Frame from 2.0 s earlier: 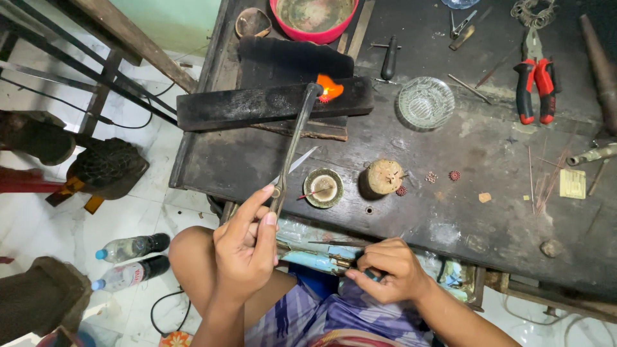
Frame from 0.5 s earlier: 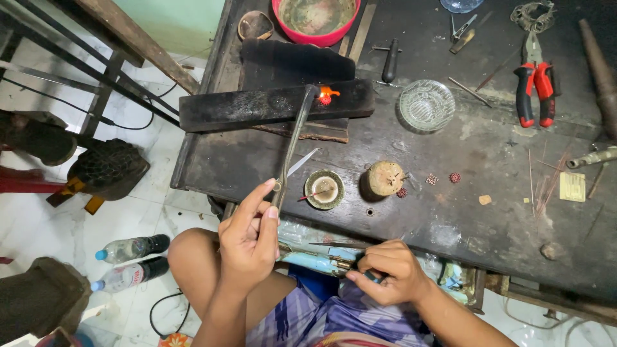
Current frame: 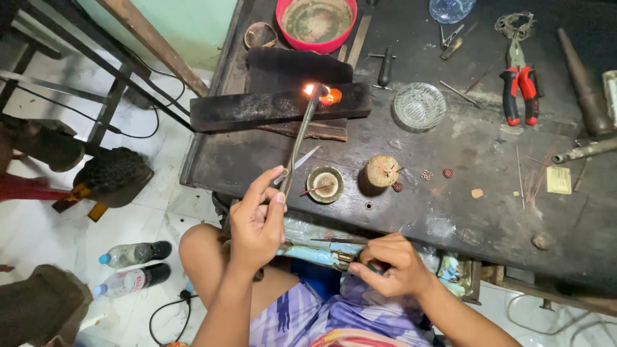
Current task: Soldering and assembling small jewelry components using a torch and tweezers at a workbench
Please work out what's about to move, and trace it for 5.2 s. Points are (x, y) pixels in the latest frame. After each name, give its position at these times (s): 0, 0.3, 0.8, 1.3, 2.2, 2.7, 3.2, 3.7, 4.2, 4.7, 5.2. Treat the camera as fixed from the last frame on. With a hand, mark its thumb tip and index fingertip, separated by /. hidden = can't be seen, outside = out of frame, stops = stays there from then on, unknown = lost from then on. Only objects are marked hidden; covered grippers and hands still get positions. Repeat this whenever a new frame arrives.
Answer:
metal gas torch: (290, 170) (287, 167) (70, 163) (144, 95) hidden hidden hidden hidden hidden hidden hidden
steel tweezers: (303, 161) (303, 161) (303, 161) (303, 161) (303, 161) (296, 153) (303, 98) (306, 98) (307, 98) (388, 94) (407, 102)
small beaded jewelry rosette: (327, 100) (327, 100) (327, 100) (327, 100) (327, 100) (327, 100) (327, 100) (327, 100) (323, 100) (399, 100) (417, 112)
light blue workbench drawer: (337, 249) (337, 249) (337, 249) (337, 249) (343, 252) (343, 264) stops
left hand: (279, 196)/(280, 171) (275, 195)/(279, 167) (97, 196)/(44, 173) (139, 106)/(141, 102) (150, 158)/(149, 158) (282, 157)/(284, 158) (276, 107)/(294, 94) (280, 109)/(300, 92) (283, 108)/(300, 94) (372, 92)/(378, 90) (392, 99)/(399, 95)
right hand: (350, 265)/(368, 268) (374, 287)/(391, 293) (383, 284)/(398, 293) (378, 278)/(395, 288) (368, 280)/(372, 270) (377, 307)/(382, 283) (425, 240)/(432, 255) stops

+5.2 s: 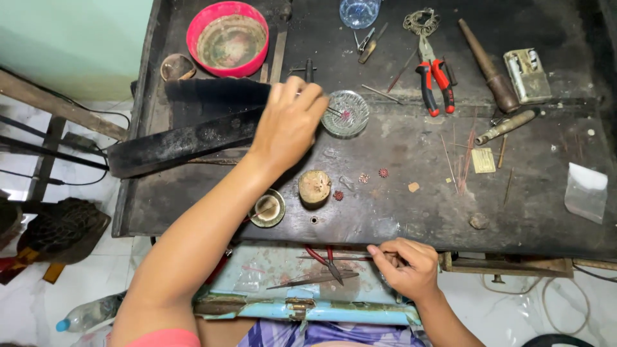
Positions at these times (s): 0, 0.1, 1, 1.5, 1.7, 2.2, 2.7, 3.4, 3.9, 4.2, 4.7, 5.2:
metal gas torch: hidden hidden hidden hidden hidden hidden hidden hidden hidden hidden (67, 267) (146, 272)
steel tweezers: (330, 110) (311, 122) (205, 193) stops
small beaded jewelry rosette: (338, 196) (338, 196) (337, 193) (347, 153) (303, 129) (250, 118) stops
light blue workbench drawer: (304, 280) (304, 280) (304, 280) (304, 280) (304, 280) (304, 280) (304, 280) (304, 280) (304, 280) (304, 280) (302, 274) (303, 262)
left hand: (312, 110)/(318, 106) (274, 127)/(286, 113) (237, 224)/(222, 210) (229, 225)/(217, 214) (226, 225)/(214, 215) (222, 225)/(213, 216) (221, 225)/(214, 215) (219, 228)/(213, 218) (84, 165)/(87, 155) (130, 158)/(140, 155) (136, 308)/(141, 304) (199, 299)/(214, 293)
right hand: (372, 245)/(382, 257) (372, 245)/(382, 255) (336, 200)/(340, 190) (342, 162)/(345, 143) (303, 140)/(301, 120) (252, 127)/(250, 113) (256, 126)/(259, 111) (251, 124)/(247, 113) (312, 300)/(313, 305) (272, 330)/(267, 316) outside/(236, 311) (226, 306)/(225, 299)

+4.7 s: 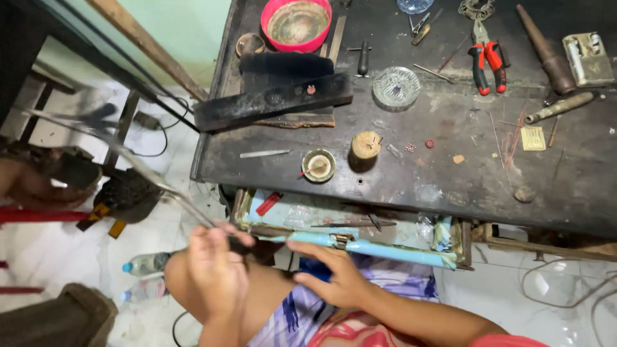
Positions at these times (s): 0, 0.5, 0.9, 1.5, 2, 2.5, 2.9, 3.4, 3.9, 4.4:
metal gas torch: (166, 187) (219, 203) (315, 183) (335, 190) (346, 164) (345, 182) (341, 195) (333, 192) (329, 184) (283, 167)
red lighter: (269, 203) (269, 203) (273, 200) (280, 212) (290, 247) (277, 186) (322, 146) (318, 142) (309, 182) hidden
left hand: (212, 229)/(214, 229) (260, 230)/(270, 230) (278, 206)/(267, 206) (286, 216)/(291, 208) (309, 240)/(304, 236) (263, 168)/(290, 186) (315, 128)/(328, 152) (308, 122)/(325, 146) (302, 169)/(312, 180) (288, 193)/(282, 179)
right hand: (296, 275)/(289, 245) (279, 244)/(277, 240) (313, 237)/(303, 229) (331, 231)/(322, 223) (319, 204)/(311, 203) (335, 229)/(351, 192) (331, 244)/(350, 206) (323, 241)/(344, 199) (316, 229)/(339, 188) (291, 220)/(298, 172)

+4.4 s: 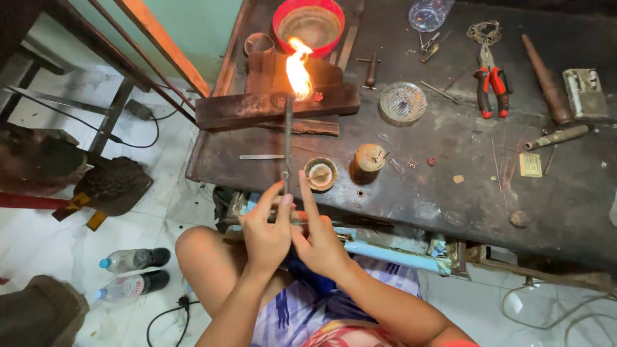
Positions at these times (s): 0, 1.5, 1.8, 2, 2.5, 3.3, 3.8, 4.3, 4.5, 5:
metal gas torch: (287, 172) (280, 161) (288, 166) (279, 164) (283, 163) stops
left hand: (290, 199)/(286, 184) (275, 193)/(269, 170) (280, 196)/(276, 172) (273, 196)/(267, 171) (275, 196)/(272, 170) stops
right hand: (291, 227)/(302, 179) (375, 231)/(371, 221) stops

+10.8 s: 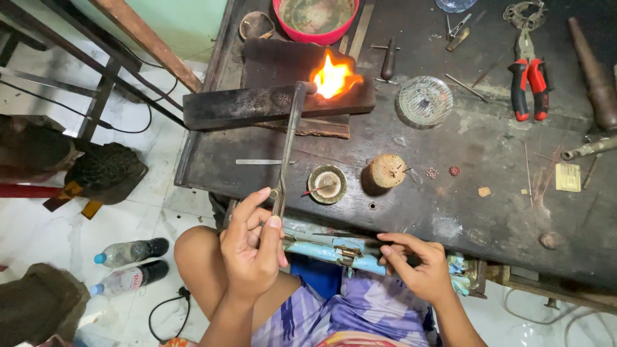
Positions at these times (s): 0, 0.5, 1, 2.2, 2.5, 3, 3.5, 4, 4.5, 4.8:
left hand: (273, 219)/(268, 193) (274, 214)/(269, 185) (275, 213)/(270, 186) (275, 211)/(269, 183) (276, 212)/(271, 183) (277, 211)/(273, 183) (278, 213)/(275, 186) (279, 212)/(276, 185) (277, 210)/(273, 183) (276, 210)/(273, 181)

